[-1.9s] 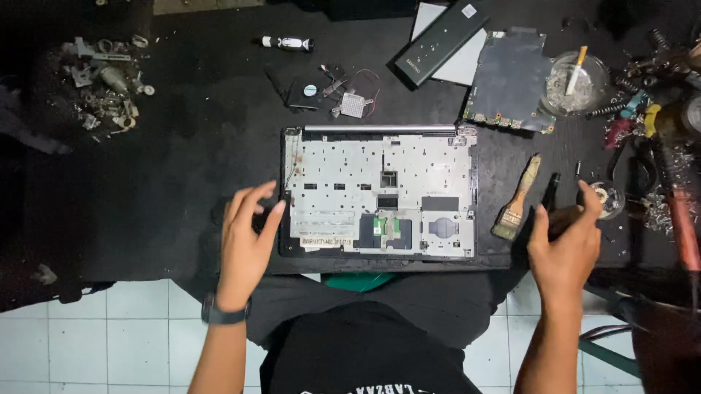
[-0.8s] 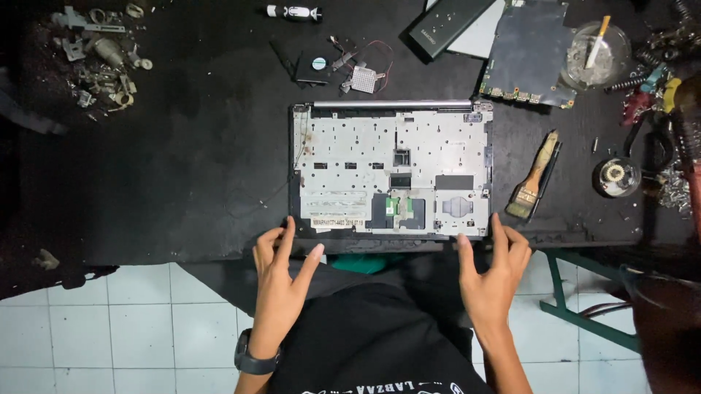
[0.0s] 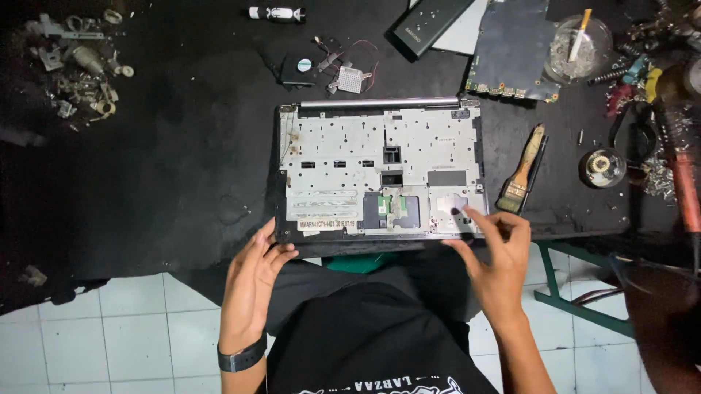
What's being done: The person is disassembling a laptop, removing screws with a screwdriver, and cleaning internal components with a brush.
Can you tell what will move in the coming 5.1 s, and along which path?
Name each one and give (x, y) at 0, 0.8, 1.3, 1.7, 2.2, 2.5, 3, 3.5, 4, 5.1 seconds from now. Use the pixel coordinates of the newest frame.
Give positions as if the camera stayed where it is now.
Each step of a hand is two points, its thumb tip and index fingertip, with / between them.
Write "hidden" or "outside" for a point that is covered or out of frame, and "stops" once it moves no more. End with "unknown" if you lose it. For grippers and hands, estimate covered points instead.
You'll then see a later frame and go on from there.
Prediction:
partly disassembled Acer laptop: (380, 171) (379, 149) (382, 175) (381, 172) (383, 106) (376, 115) (380, 113) (378, 115) (377, 116) (384, 108)
thin black hand tool: (536, 171) (536, 171) (536, 171) (536, 171) (536, 171) (536, 171) (536, 171) (536, 171) (542, 117) (604, 1)
left hand: (259, 236)/(275, 216) (354, 252)/(350, 222) (356, 269)/(345, 253) (335, 244)/(369, 236) (376, 233)/(376, 187) (377, 232)/(376, 188) (378, 232)/(377, 187) (378, 231)/(377, 187) (378, 233)/(377, 188) (285, 45)/(277, 24)
right hand: (450, 240)/(467, 209) (463, 197)/(443, 187) (453, 224)/(445, 213) (480, 197)/(466, 183) outside unknown

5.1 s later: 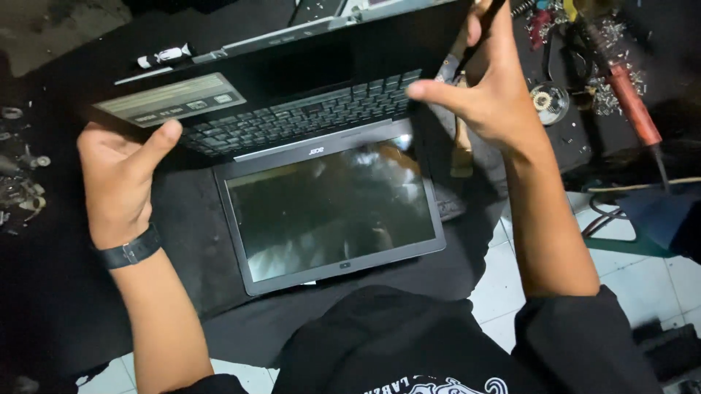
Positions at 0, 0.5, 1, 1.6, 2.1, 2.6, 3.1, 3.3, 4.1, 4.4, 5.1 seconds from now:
partly disassembled Acer laptop: (313, 146) (329, 196) (335, 211) (328, 201) stops
thin black hand tool: (476, 39) (467, 162) (462, 240) (492, 125) (442, 56) (442, 77) (416, 87) (415, 89) (421, 103) (413, 112) (409, 114)
left hand: (178, 121)/(164, 99) (196, 216)/(212, 213) (200, 281)/(256, 251) (293, 187)/(301, 162) (349, 166)/(338, 125) (348, 166)/(338, 125) (348, 167)/(336, 126) (347, 166)/(336, 126) (347, 167)/(336, 125) (349, 168)/(337, 130) (390, 122)/(391, 115)
right hand: (411, 83)/(469, 34) (451, 147)/(469, 159) (462, 242)/(467, 249) (480, 141)/(465, 139) (443, 78)/(474, 44) (435, 97)/(473, 85) (430, 99)/(446, 89) (430, 95)/(439, 89) (430, 106)/(452, 104) (419, 120)/(425, 113) (408, 120)/(414, 116)

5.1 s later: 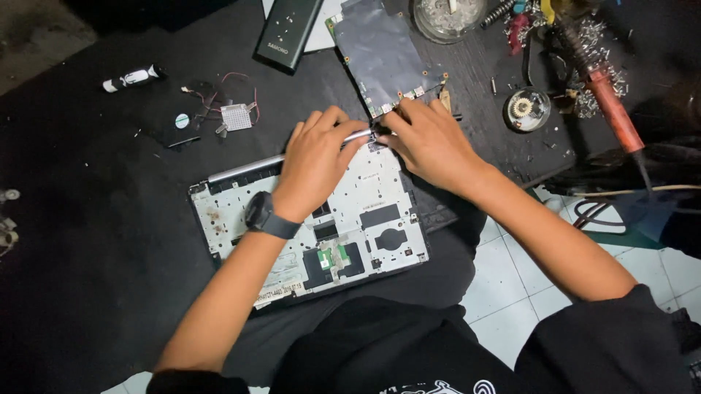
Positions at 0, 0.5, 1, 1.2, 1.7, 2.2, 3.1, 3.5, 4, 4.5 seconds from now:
thin black hand tool: (383, 132) (384, 126) (392, 114) (395, 109) (355, 131) (346, 146) (294, 158) (290, 160) (301, 148) (297, 144)
left hand: (365, 140)/(367, 131) (371, 130)/(369, 128) (369, 132)/(366, 129) (367, 130)/(365, 130) (326, 149)/(323, 141) (264, 169)/(260, 160) (264, 166)/(268, 164) (264, 166)/(267, 162) (246, 174)/(242, 166) (237, 168)/(239, 162)
right hand: (384, 134)/(390, 130) (382, 128)/(384, 126) (386, 131)/(387, 131) (407, 110)/(409, 106) (359, 122)/(345, 108) (353, 145)/(346, 137) (306, 162)/(300, 149) (302, 159)/(299, 149) (308, 156)/(309, 147) (325, 138)/(319, 139)

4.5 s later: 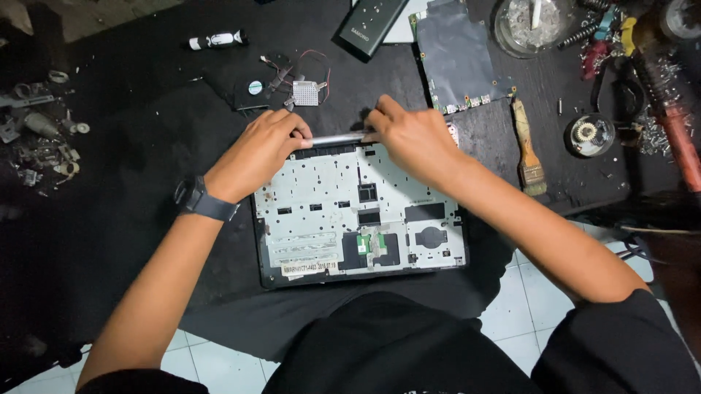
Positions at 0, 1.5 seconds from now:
left hand: (304, 141)/(305, 136) (283, 321)/(257, 292)
right hand: (390, 129)/(384, 129) (386, 288)/(385, 237)

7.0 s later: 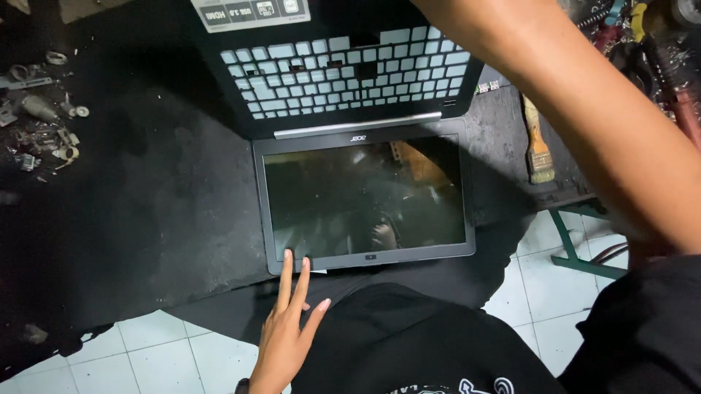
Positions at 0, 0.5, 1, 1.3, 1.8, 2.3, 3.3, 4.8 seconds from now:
thin black hand tool: hidden hidden hidden (479, 124) (468, 123) (465, 125) (449, 154) hidden
left hand: (330, 303)/(305, 260) (329, 303)/(308, 257) (299, 290)/(295, 257) (287, 197)/(277, 168) (311, 165)/(288, 141) (315, 162)/(288, 141) (327, 166)/(299, 136) (246, 75)/(224, 33)

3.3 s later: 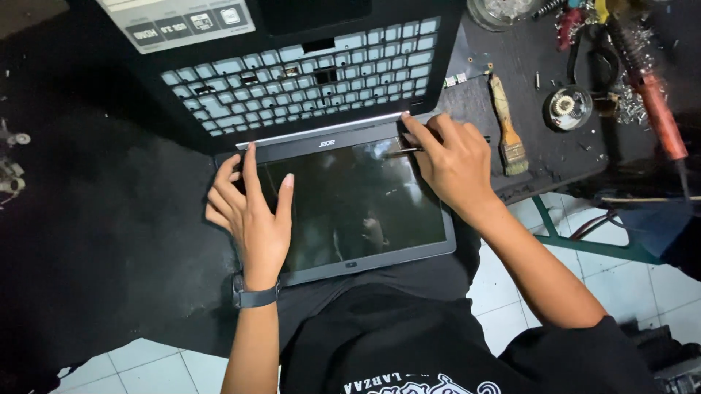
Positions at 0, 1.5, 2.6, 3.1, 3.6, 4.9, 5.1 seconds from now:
partly disassembled Acer laptop: (323, 132) (323, 136) (339, 201) (337, 203) (337, 201) (333, 207) (333, 206)
thin black hand tool: (414, 151) hidden hidden hidden (373, 109) (369, 112) (392, 106)
left hand: (287, 175)/(253, 147) (179, 88)/(149, 43) (224, 262)/(266, 232) (283, 146)/(289, 128) (306, 125)/(309, 125) (283, 135)/(283, 135) (306, 129)/(307, 129)
right hand: (418, 133)/(408, 123) (456, 17)/outside (508, 200)/(445, 200) (421, 139)/(415, 123) (382, 117)/(372, 107) (376, 126)/(374, 113) (384, 116)/(387, 108)

